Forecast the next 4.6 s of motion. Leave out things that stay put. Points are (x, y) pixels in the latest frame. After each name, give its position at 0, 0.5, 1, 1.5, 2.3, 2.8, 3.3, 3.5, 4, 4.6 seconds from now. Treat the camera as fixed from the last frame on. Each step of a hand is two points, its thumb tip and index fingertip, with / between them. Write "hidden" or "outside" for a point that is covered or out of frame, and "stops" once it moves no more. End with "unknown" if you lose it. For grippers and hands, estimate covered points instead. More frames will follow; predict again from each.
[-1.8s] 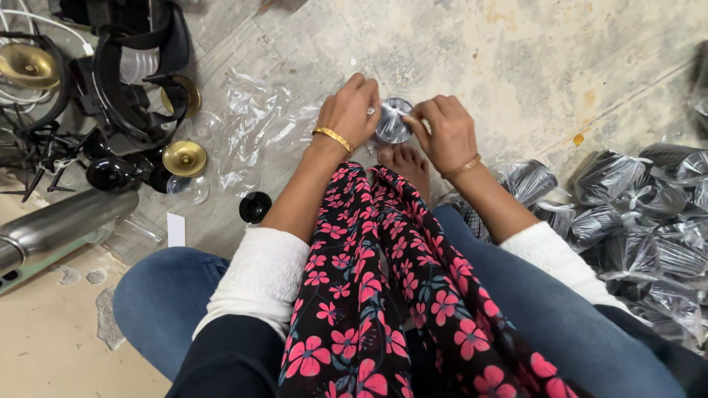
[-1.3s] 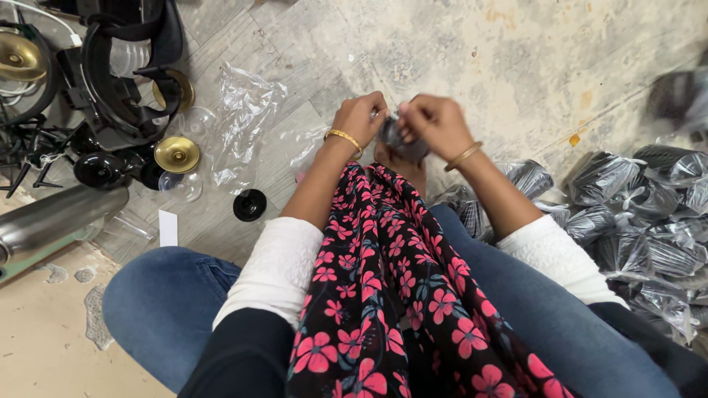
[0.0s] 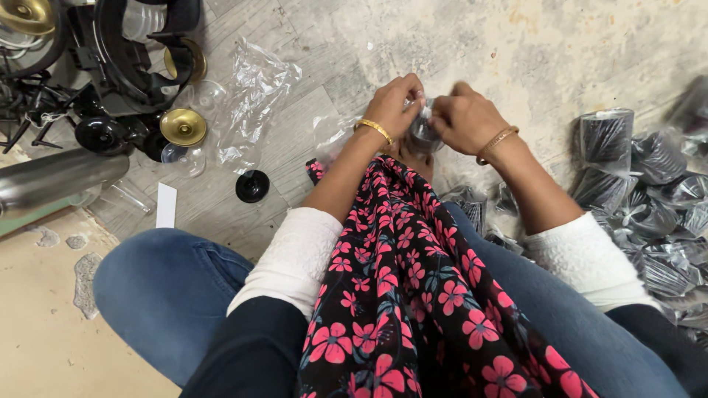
clear plastic bag: (254, 102) (254, 102) (254, 102) (254, 102) (254, 102) (254, 102) (254, 102) (254, 102) (254, 102) (324, 63)
left hand: (425, 98)/(420, 91) (417, 100)/(412, 95) (415, 109)/(423, 94) (415, 104)/(414, 100) (417, 101)/(417, 95) (414, 118)/(413, 114) (408, 110)/(417, 106) (410, 116)/(412, 112) (403, 106)/(402, 95) (334, 84)/(326, 78)
right hand: (432, 121)/(439, 115) (432, 112)/(427, 111) (434, 107)/(440, 96) (426, 111)/(430, 105) (427, 106)/(421, 107) (431, 117)/(431, 112) (414, 118)/(422, 120) (420, 124)/(423, 123) (408, 151)/(428, 120) (388, 153)/(398, 126)

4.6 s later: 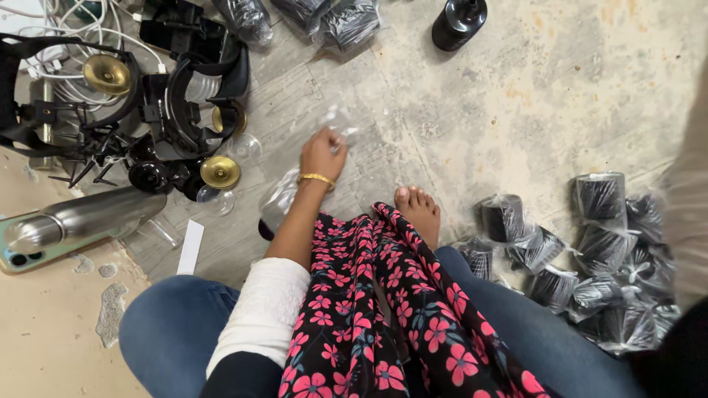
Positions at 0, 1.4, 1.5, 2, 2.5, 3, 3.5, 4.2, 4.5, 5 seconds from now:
black ribbed cup: (458, 23) (442, 41) (433, 74) (421, 129) (421, 129) (421, 129) (425, 141) (389, 197) (405, 152) (401, 181)
clear plastic bag: (335, 127) (406, 139) (406, 140) (405, 177) (401, 174) (413, 191) (425, 151) (395, 183) (405, 156) (404, 179)
left hand: (344, 140)/(338, 135) (392, 126)/(396, 128) (393, 128)/(395, 128) (394, 154)/(399, 150) (398, 151)/(404, 154) (386, 169)/(381, 180) (409, 121)/(398, 122) (412, 125)/(408, 123) (398, 150)/(389, 136) (399, 160)/(397, 159)
right hand: (393, 202)/(403, 178) (433, 83)/(422, 27) (435, 108)/(423, 58) (429, 148)/(415, 146) (423, 154)/(416, 147) (475, 174)/(459, 186) (439, 117)/(439, 117) (406, 175)/(404, 175) (420, 165)/(413, 158) (434, 177)/(437, 168)

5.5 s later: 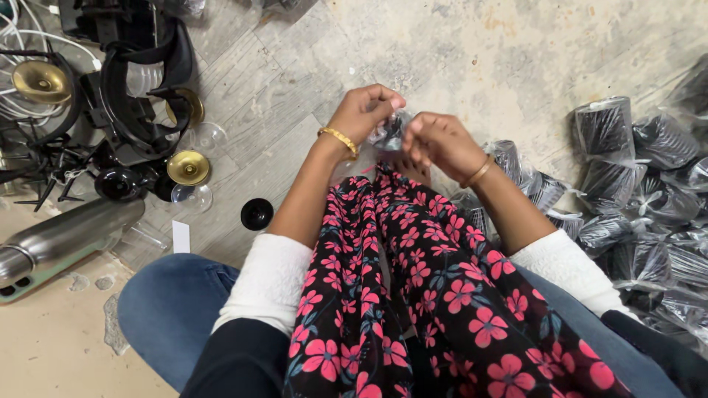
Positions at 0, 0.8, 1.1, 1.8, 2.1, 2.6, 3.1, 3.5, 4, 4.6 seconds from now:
black ribbed cup: (392, 133) (407, 138) (402, 134) (413, 146) (408, 146) (409, 134) (399, 134) (405, 136) (406, 142) (407, 142)
clear plastic bag: (392, 130) (407, 136) (402, 134) (416, 144) (410, 145) (411, 134) (402, 134) (406, 136) stops
left hand: (401, 107)/(404, 104) (416, 120)/(414, 114) (414, 120)/(417, 105) (417, 149)/(413, 143) (408, 149)/(424, 130) (413, 136)/(413, 128) (411, 126)/(409, 124) (397, 116)/(395, 113) (405, 124)/(400, 123) (410, 129)/(415, 117)
right hand: (412, 127)/(404, 140) (417, 132)/(408, 129) (425, 128)/(414, 127) (430, 138)/(428, 136) (430, 150)/(424, 148) (426, 137)/(424, 131) (417, 135)/(423, 131) (420, 147)/(429, 145) (424, 133)/(419, 131) (420, 132)/(420, 130)

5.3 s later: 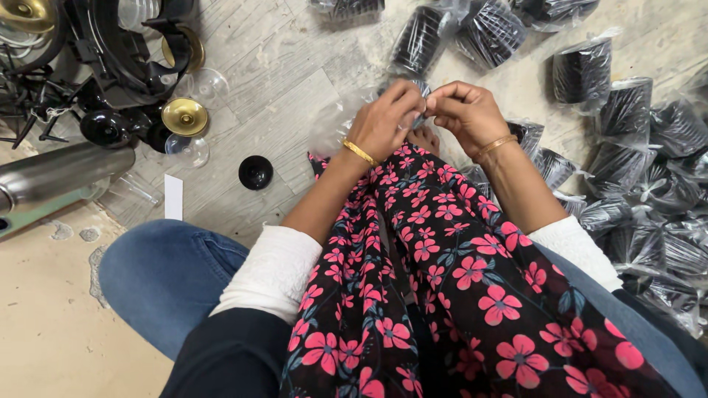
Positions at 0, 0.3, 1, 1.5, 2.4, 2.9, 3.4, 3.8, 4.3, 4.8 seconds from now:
black ribbed cup: (412, 106) (408, 111) (408, 111) (418, 120) (421, 108) (417, 108) (414, 110) (413, 110) (405, 105) (328, 80)
clear plastic bag: (414, 106) (410, 110) (410, 109) (420, 116) (420, 106) (418, 105) (415, 106) (414, 104) (403, 101) (330, 83)
left hand: (415, 113)/(417, 105) (414, 102)/(411, 93) (408, 101)/(416, 75) (419, 96)/(424, 96) (419, 95)/(415, 84) (422, 88)/(419, 78) (416, 91)/(411, 84) (401, 91)/(397, 87) (392, 87)/(386, 82) (323, 91)/(316, 88)
right hand: (436, 99)/(434, 97) (433, 94)/(430, 95) (422, 102)/(427, 96) (428, 107)/(432, 102) (425, 101)/(430, 93) (429, 95)/(434, 89) (429, 95)/(432, 88) (436, 99)/(438, 94) (409, 103)/(412, 84) (359, 93)/(357, 87)

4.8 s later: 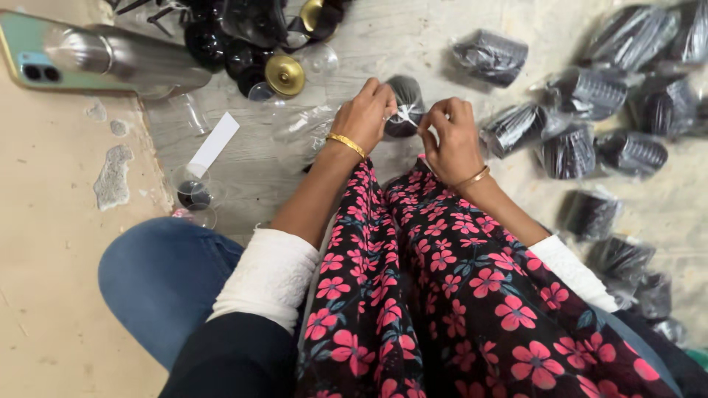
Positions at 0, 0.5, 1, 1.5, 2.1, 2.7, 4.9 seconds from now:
black ribbed cup: (403, 105) (441, 60) (579, 248) hidden hidden hidden hidden
clear plastic bag: (403, 108) (441, 60) (579, 248) hidden hidden hidden hidden
black ribbed cup in clear plastic: (489, 57) (509, 57) hidden hidden hidden hidden hidden
left hand: (390, 111)/(386, 106) (386, 71)/(388, 45) (560, 259)/(577, 209) (409, 123)/(411, 97) (403, 111)/(406, 74) (387, 102)/(409, 59) (431, 304)/(429, 301)
right hand: (423, 131)/(426, 125) (409, 78)/(419, 31) (560, 214)/(581, 193) outside (650, 224)/(707, 238) (552, 265)/(572, 241) (427, 309)/(454, 359)

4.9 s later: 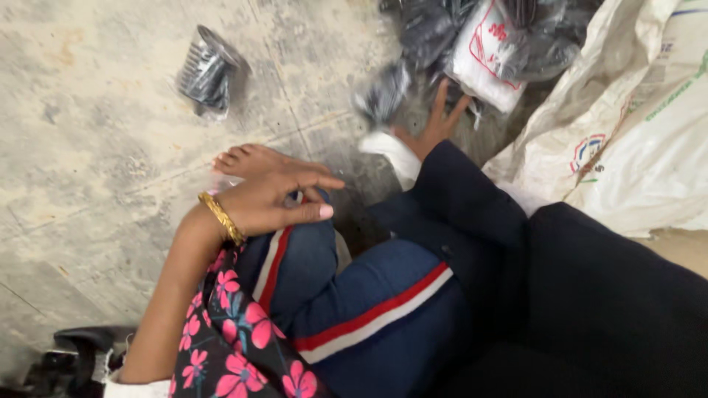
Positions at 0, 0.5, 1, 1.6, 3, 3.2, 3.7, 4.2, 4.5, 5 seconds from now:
white packet of plastic bags: (490, 53) outside (139, 95) (191, 307) (221, 279) (221, 279) (221, 279) (220, 288) (229, 274) (250, 334)
black ribbed cup in clear plastic: (210, 72) (210, 72) (210, 72) (210, 72) (210, 72) (210, 72) (210, 72) (188, 74) outside hidden
black ribbed cup in clear plastic: (384, 94) (306, 27) (306, 27) (306, 27) (306, 27) (306, 27) (306, 27) (306, 27) (306, 27) hidden
left hand: (327, 216)/(342, 187) (312, 182)/(314, 157) (323, 118)/(278, 18) (191, 306)/(170, 319) (208, 234)/(170, 215) (208, 239)/(163, 217) (213, 218)/(179, 205) (238, 248)/(201, 218) (279, 258)/(240, 229) (230, 266)/(207, 267)
right hand: (396, 109)/(451, 64) (439, 14)/outside unknown

